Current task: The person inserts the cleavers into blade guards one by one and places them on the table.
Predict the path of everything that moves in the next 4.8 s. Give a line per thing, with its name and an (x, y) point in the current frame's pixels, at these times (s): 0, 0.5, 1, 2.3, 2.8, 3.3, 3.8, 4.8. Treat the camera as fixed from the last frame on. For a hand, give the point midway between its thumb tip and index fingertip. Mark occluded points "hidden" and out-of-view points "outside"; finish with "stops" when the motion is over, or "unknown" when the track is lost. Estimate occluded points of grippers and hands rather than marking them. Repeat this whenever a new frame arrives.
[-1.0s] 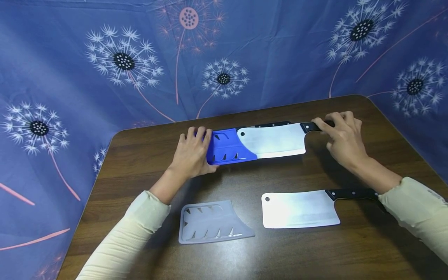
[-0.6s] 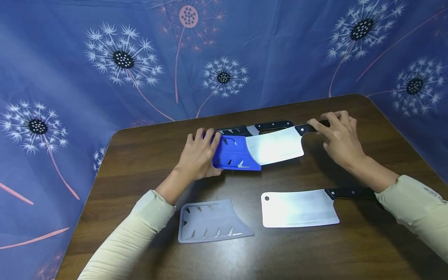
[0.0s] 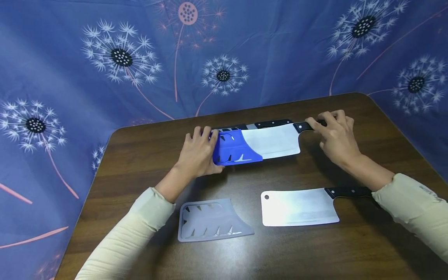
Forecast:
blue blade guard: (232, 148) (232, 150) (245, 150) (246, 151) (247, 154) (247, 155) (248, 158) (245, 165)
steel cleaver with black handle: (280, 140) (278, 143) (258, 146) (259, 147) (259, 150) (259, 152) (260, 154) (258, 162)
left hand: (224, 150) (228, 151) (239, 151) (239, 153) (242, 155) (243, 157) (244, 159) (244, 166)
right hand: (321, 128) (315, 132) (296, 132) (293, 135) (293, 138) (293, 140) (292, 143) (288, 151)

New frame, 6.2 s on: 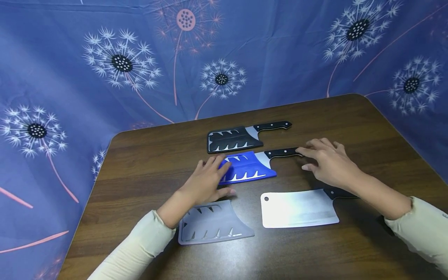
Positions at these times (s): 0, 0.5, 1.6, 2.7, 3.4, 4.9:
translucent gray blade guard: (211, 223) (211, 223) (212, 223) (217, 213) (222, 195) (237, 203)
steel cleaver with black handle: (313, 208) (313, 208) (313, 207) (314, 192) (315, 180) (291, 193)
left hand: (238, 178) (224, 194) (218, 225) (219, 215) (219, 199) (233, 204)
right hand: (306, 159) (328, 176) (343, 192) (357, 181) (362, 172) (332, 176)

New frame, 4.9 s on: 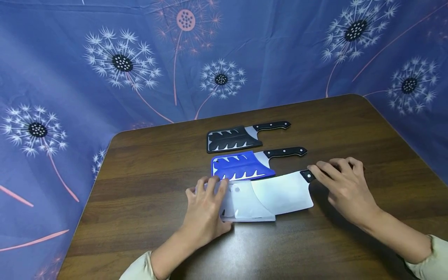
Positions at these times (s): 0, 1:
translucent gray blade guard: (236, 201) (252, 207)
steel cleaver with black handle: (290, 192) (267, 204)
left hand: (233, 202) (249, 210)
right hand: (330, 175) (302, 189)

